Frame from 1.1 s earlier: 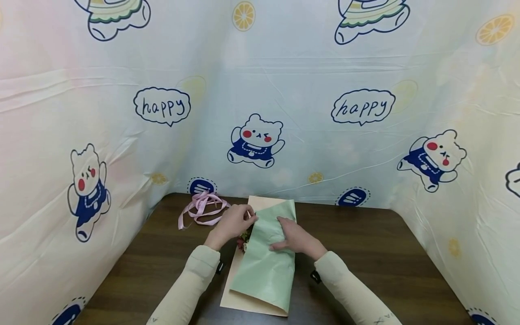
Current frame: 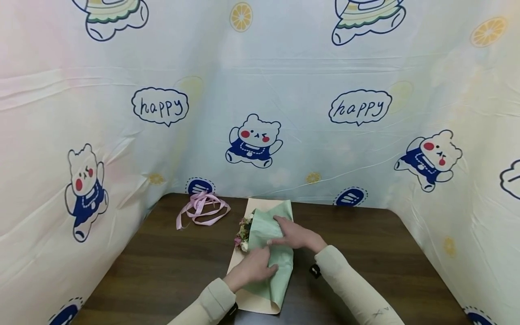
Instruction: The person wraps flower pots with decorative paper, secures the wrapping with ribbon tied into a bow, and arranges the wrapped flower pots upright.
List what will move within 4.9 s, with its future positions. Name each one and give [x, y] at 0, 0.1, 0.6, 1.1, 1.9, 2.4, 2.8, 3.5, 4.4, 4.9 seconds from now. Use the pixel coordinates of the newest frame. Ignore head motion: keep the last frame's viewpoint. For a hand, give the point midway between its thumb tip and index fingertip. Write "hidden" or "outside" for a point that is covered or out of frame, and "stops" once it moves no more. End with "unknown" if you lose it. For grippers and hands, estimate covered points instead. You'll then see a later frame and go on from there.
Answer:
green and peach wrapping paper: [266, 255] [266, 256] [266, 252] [266, 250] [267, 241] [268, 239] [267, 237] [277, 236] stops
small bunch of flowers: [243, 235] [244, 235] [244, 235] [245, 235] [260, 224] [260, 226] [260, 222] [277, 214] [280, 216] [279, 217]
left hand: [266, 261] [266, 259] [266, 256] [266, 259] [269, 257] [267, 258] [265, 257] [265, 246] [270, 249] [268, 252]
right hand: [264, 228] [264, 225] [265, 224] [265, 226] [272, 234] [272, 238] [269, 239] [279, 244] [287, 247] [285, 240]

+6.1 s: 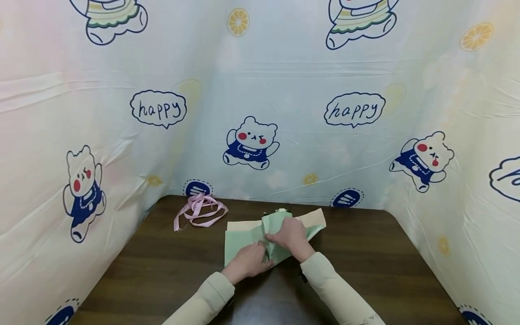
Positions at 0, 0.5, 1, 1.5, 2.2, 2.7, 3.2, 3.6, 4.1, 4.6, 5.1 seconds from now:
left hand: [261, 257] [261, 255] [253, 249] [219, 240] [222, 243] [227, 243] [238, 233] [247, 229] [247, 228] [249, 227] [257, 228]

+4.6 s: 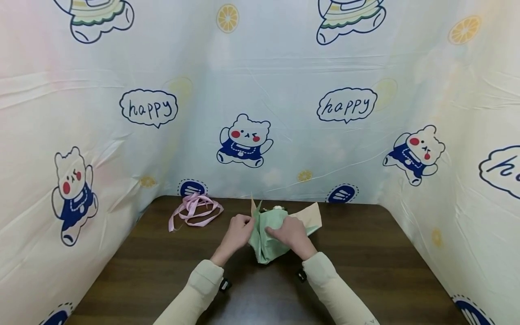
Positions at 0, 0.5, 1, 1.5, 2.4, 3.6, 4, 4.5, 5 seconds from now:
left hand: [244, 225] [252, 226] [253, 225] [257, 225] [265, 229] [272, 235] [273, 236] [277, 235] [279, 235]
right hand: [267, 232] [265, 233] [269, 233] [269, 233] [278, 243] [275, 246] [280, 245] [290, 235] [297, 237]

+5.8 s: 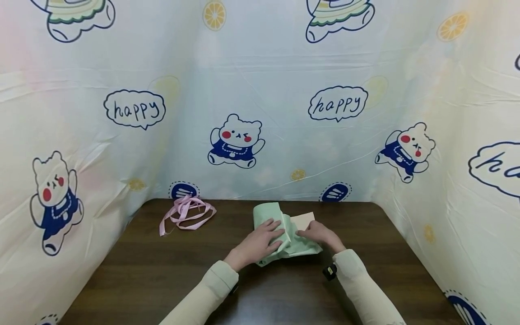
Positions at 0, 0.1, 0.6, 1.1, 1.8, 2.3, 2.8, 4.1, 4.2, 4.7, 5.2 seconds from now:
green and peach wrapping paper: [279, 236] [280, 235] [283, 235] [285, 235] [288, 234] stops
left hand: [276, 238] [276, 238] [280, 239] [282, 240] [284, 240] stops
right hand: [297, 237] [297, 238] [310, 239] [309, 243] [313, 239] [309, 238] [306, 241] [307, 231] [306, 230] [304, 242] [305, 243]

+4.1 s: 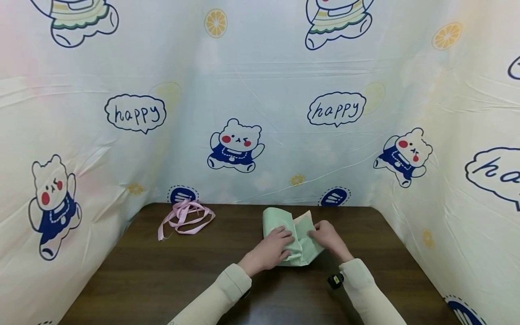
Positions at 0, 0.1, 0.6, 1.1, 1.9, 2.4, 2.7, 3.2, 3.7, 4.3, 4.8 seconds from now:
left hand: [285, 246] [285, 246] [286, 246] [287, 247] [287, 248] [286, 247] [286, 247] [283, 243] [283, 245] [277, 241] [270, 244]
right hand: [306, 235] [306, 234] [303, 246] [304, 247] [298, 230] [301, 227] [296, 227] [301, 227] [293, 227] [283, 227] [276, 229]

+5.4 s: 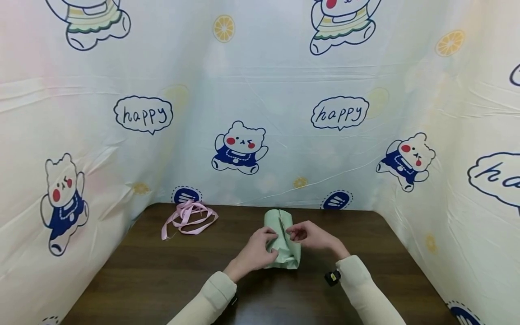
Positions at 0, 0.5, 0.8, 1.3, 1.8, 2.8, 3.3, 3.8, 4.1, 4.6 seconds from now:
green and peach wrapping paper: [281, 239] [280, 241] [279, 240] [277, 240] [276, 240] [271, 240] stops
left hand: [271, 243] [267, 242] [266, 243] [261, 242] [260, 248] [226, 237] [174, 223] [170, 220] [175, 201] [190, 166]
right hand: [283, 238] [275, 236] [272, 237] [265, 239] [260, 242] [256, 247] stops

